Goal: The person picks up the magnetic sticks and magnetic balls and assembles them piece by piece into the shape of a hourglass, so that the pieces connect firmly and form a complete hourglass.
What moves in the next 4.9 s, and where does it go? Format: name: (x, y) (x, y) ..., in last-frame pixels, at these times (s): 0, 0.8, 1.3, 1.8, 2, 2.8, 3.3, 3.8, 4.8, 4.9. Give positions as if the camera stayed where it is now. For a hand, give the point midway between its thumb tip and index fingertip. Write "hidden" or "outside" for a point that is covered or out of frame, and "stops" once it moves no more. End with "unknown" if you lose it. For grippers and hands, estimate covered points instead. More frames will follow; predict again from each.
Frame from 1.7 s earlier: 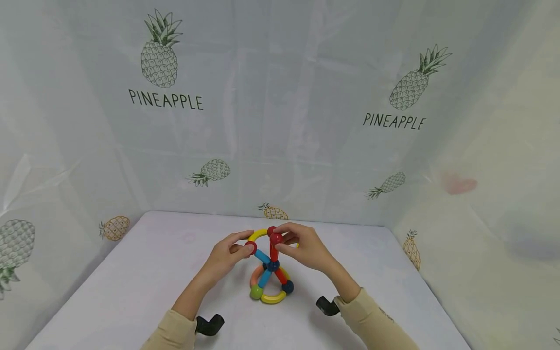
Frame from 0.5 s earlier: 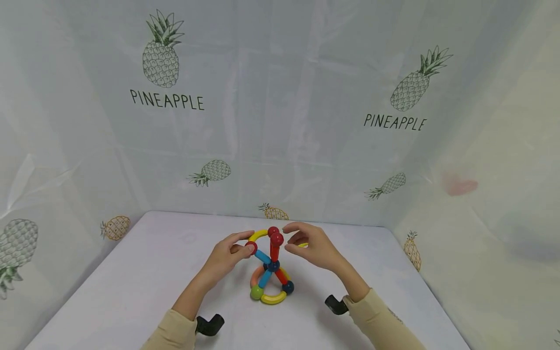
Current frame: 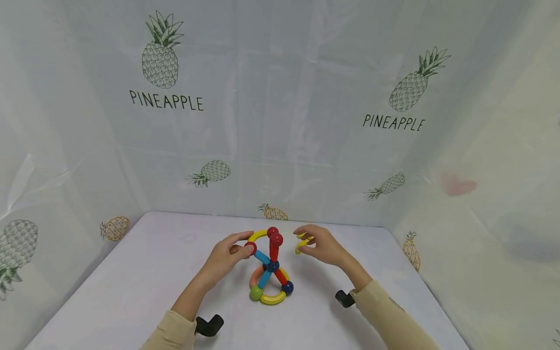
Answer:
yellow curved magnetic stick: (301, 245) (301, 245) (300, 246) (301, 249) (301, 249) (301, 252) (298, 242) (295, 230) (286, 223) (285, 223)
right hand: (297, 245) (299, 249) (299, 252) (301, 254) (300, 254) (299, 255) (297, 247) (293, 232) (285, 224) (285, 224)

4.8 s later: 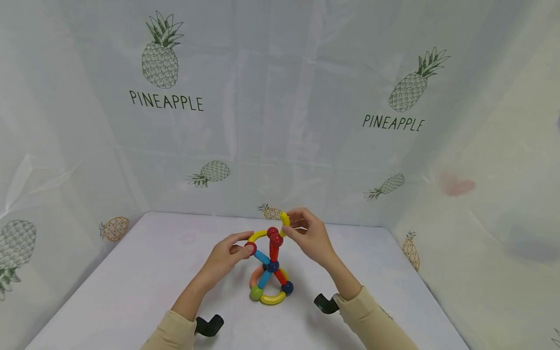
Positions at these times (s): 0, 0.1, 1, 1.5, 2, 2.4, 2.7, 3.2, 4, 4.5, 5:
yellow curved magnetic stick: (286, 223) (286, 223) (293, 222) (293, 223) (293, 223) (293, 226) (293, 229) (292, 233) (291, 234) (288, 233) (284, 232)

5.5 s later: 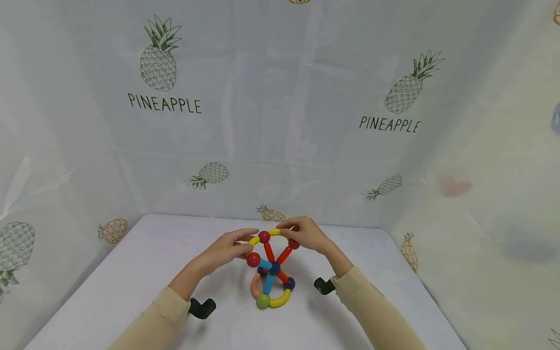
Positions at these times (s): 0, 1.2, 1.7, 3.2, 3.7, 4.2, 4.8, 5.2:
right hand: (279, 234) (275, 233) (275, 235) (281, 238) (290, 235) (319, 235) (319, 239) (308, 240)

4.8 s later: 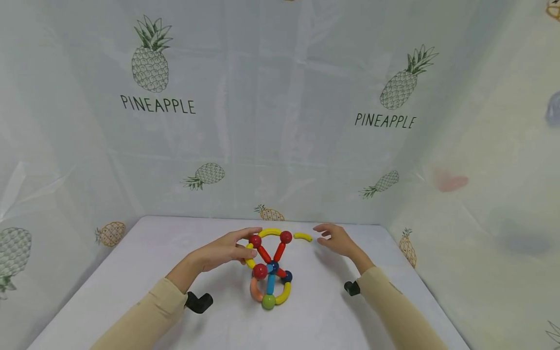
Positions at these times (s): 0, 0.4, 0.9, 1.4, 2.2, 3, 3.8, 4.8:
yellow curved magnetic stick: (303, 236) (303, 236) (302, 236) (305, 246) (306, 245) (302, 246) (298, 252) (292, 256)
right hand: (317, 238) (306, 239) (302, 241) (305, 250) (302, 245) (296, 243) (293, 246) (291, 249)

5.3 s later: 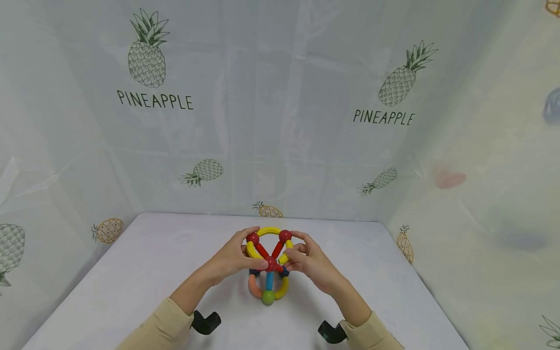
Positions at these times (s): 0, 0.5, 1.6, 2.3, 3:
right hand: (288, 244) (289, 241) (290, 234) stops

